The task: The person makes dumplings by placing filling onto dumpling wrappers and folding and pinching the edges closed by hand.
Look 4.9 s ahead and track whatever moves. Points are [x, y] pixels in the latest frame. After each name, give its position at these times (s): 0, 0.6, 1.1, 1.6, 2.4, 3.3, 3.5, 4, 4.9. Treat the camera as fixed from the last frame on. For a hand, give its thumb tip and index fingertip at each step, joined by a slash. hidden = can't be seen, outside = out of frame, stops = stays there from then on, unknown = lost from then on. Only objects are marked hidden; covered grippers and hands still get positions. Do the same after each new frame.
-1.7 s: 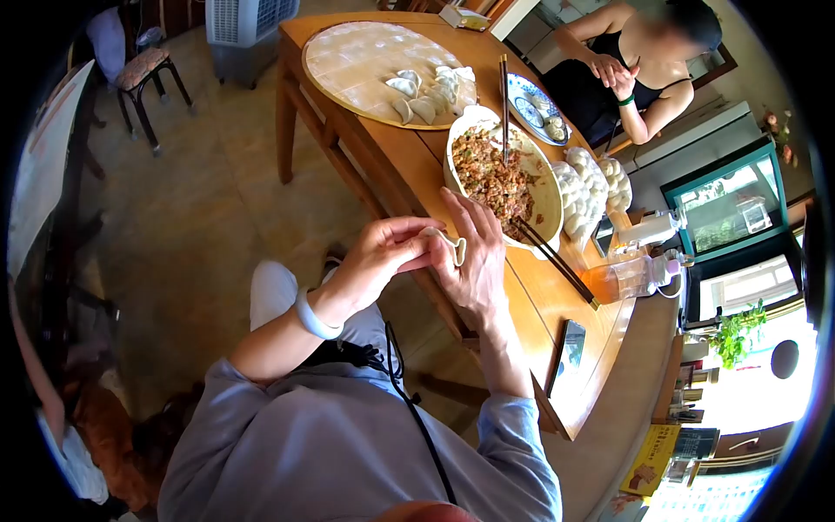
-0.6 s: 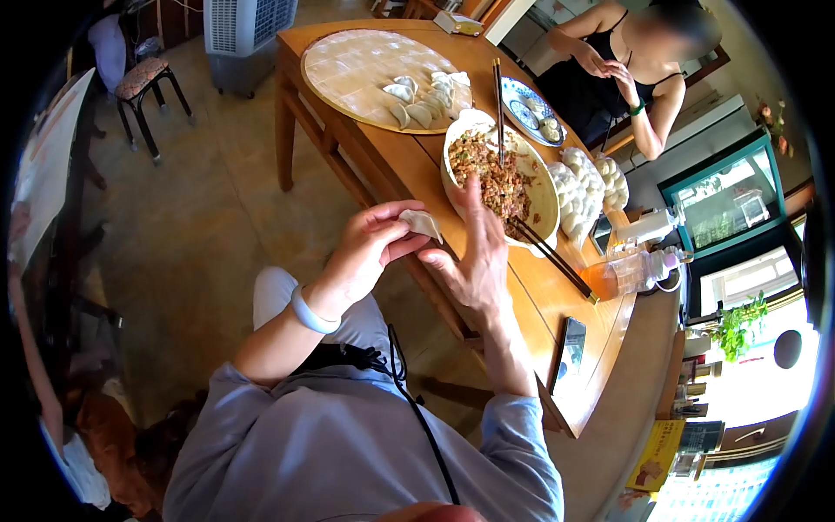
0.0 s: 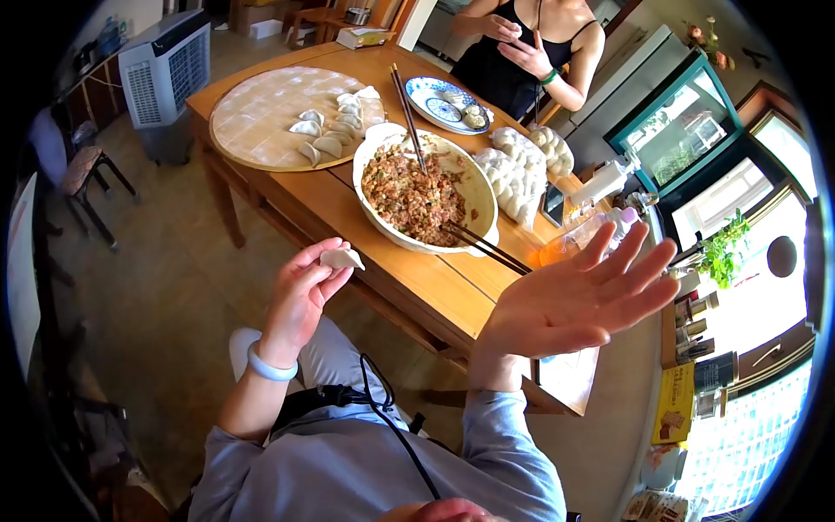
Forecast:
folded dumpling: [342, 258] [355, 264] [332, 274] [326, 295] [332, 307] [328, 306] [326, 306] [321, 309] [280, 316]
left hand: [325, 266]/[337, 241] [340, 271]/[355, 253] [314, 281]/[328, 259] [308, 300]/[322, 281] [314, 311]/[329, 295] [311, 311]/[324, 294] [309, 311]/[323, 294] [303, 313]/[317, 296] [287, 332]/[273, 297]
right hand: [614, 349]/[677, 276] [386, 290]/[381, 264] [478, 290]/[542, 253] [350, 308]/[360, 271] [372, 321]/[390, 277] [408, 313]/[445, 272] [382, 308]/[407, 279] [392, 307]/[416, 257] [294, 317]/[286, 302]

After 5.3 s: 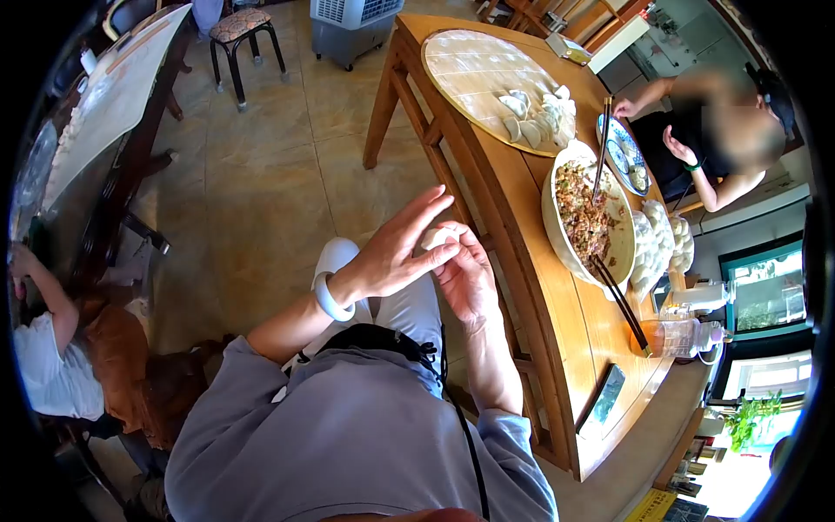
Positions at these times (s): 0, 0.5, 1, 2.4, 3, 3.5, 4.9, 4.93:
folded dumpling: [438, 239] [434, 234] [422, 192] [489, 78] hidden hidden hidden hidden
left hand: [446, 244]/[450, 198] [451, 239]/[444, 183] [385, 164]/[413, 166] [331, 228]/[353, 227] [311, 247]/[323, 249] [304, 250]/[322, 252] [230, 211]/[242, 203] [224, 203]/[237, 197]
right hand: [456, 241]/[447, 225] [441, 239]/[431, 217] [416, 199]/[414, 179] [492, 90]/[495, 79] [431, 286]/[435, 268] [415, 285]/[416, 265] [368, 225]/[366, 211] [361, 215]/[360, 201]

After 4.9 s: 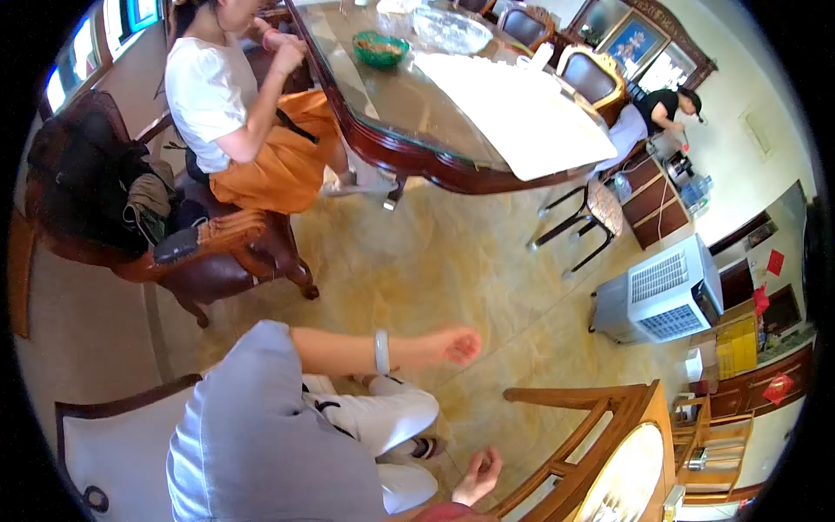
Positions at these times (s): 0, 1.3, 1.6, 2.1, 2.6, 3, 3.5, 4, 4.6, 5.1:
round dumpling wrapper: hidden hidden hidden hidden hidden hidden [572, 319] [532, 516] outside outside
left hand: [472, 336]/[479, 344] [464, 86]/[468, 99] [501, 110]/[478, 103] [509, 104]/[502, 97] [514, 112]/[503, 103] [531, 103]/[528, 106] [567, 313]/[569, 309] [543, 503]/[546, 506] outside outside
right hand: [480, 455]/[492, 449] [552, 320]/[548, 319] [557, 319]/[552, 319] [568, 355]/[563, 358] [571, 356]/[568, 360] [567, 381]/[566, 380] [541, 459]/[546, 450] outside unknown

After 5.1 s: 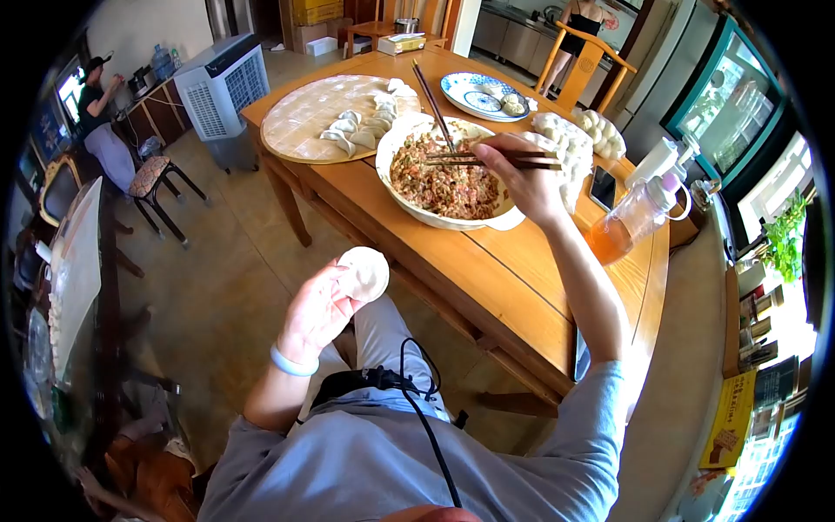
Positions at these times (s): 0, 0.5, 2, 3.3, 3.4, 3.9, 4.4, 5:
round dumpling wrapper: [363, 274] [349, 257] [339, 262] [343, 265] [341, 268] [342, 266] [342, 249] [359, 170]
pair of dark chopsticks: [493, 159] [469, 117] [460, 116] [455, 123] [449, 127] [454, 144] [464, 151] [506, 159]
left hand: [342, 268]/[359, 256] [329, 251]/[346, 242] [322, 258]/[334, 249] [325, 259]/[339, 252] [321, 262]/[339, 254] [322, 260]/[340, 252] [323, 244]/[339, 235] [343, 163]/[360, 154]
right hand: [480, 151]/[483, 149] [460, 108]/[463, 111] [457, 109]/[458, 113] [441, 120]/[444, 121] [438, 118]/[439, 121] [451, 137]/[445, 137] [465, 134]/[460, 143] [529, 144]/[516, 149]

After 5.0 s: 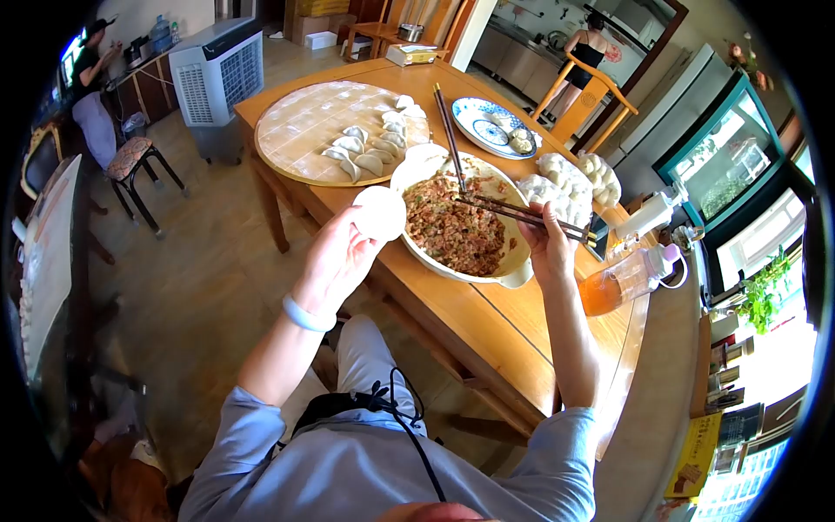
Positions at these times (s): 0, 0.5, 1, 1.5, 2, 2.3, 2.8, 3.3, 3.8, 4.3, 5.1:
round dumpling wrapper: [378, 214] [419, 199] [431, 207] [425, 210] [397, 204] [385, 202] [390, 205] [380, 205] [396, 210] [399, 217] [404, 231]
pair of dark chopsticks: [526, 217] [553, 222] [518, 226] [514, 230] [524, 224] [506, 223] [520, 215] [506, 210] [508, 205] [490, 218] [489, 220]
left hand: [362, 205]/[379, 195] [412, 187]/[423, 175] [411, 194]/[431, 188] [407, 197]/[428, 193] [378, 190]/[401, 183] [365, 192]/[388, 185] [372, 195]/[393, 187] [362, 195]/[385, 187] [378, 200]/[400, 191] [379, 206]/[403, 196] [386, 218]/[412, 211]
right hand: [552, 206]/[536, 206] [584, 217]/[566, 215] [550, 230]/[536, 221] [553, 230]/[535, 223] [555, 211]/[535, 215] [510, 210]/[500, 210] [547, 206]/[533, 206] [516, 194]/[508, 196] [552, 201]/[533, 196] [538, 217]/[516, 210] [542, 197]/[519, 200]

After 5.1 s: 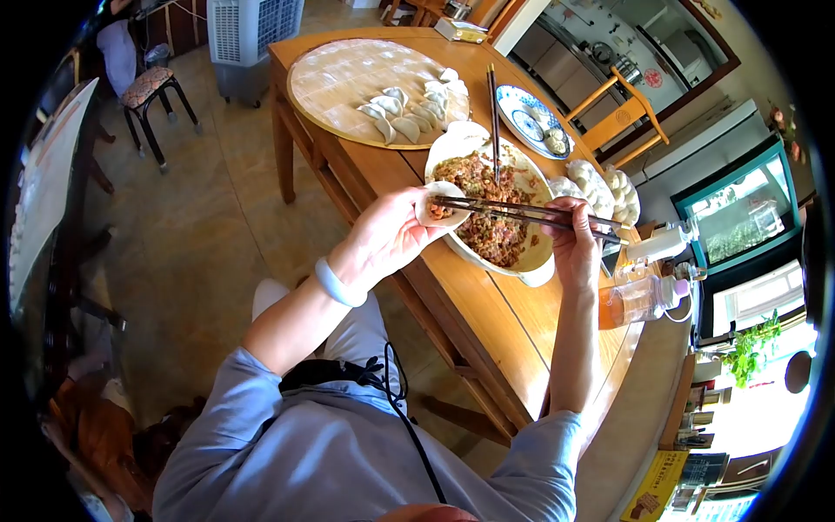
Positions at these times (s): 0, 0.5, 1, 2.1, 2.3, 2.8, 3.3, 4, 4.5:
round dumpling wrapper: [441, 206] [407, 188] [409, 191] [435, 211] [434, 215] [412, 210] [412, 207] [431, 222] [415, 224]
pair of dark chopsticks: [528, 214] [554, 224] [544, 214] [531, 232] [527, 231] [555, 235] [561, 224] [532, 238] [578, 272]
left hand: [425, 189]/[452, 187] [387, 173]/[413, 173] [389, 177]/[411, 175] [418, 195]/[446, 193] [417, 197]/[444, 195] [392, 192]/[416, 191] [392, 190]/[417, 190] [413, 202]/[442, 204] [396, 205]/[424, 207]
right hand: [585, 205]/[562, 201] [584, 214]/[566, 213] [585, 212]/[568, 207] [583, 224]/[565, 221] [579, 221]/[559, 217] [583, 224]/[567, 222] [595, 217]/[578, 213] [582, 242]/[565, 227] [591, 254]/[582, 256]

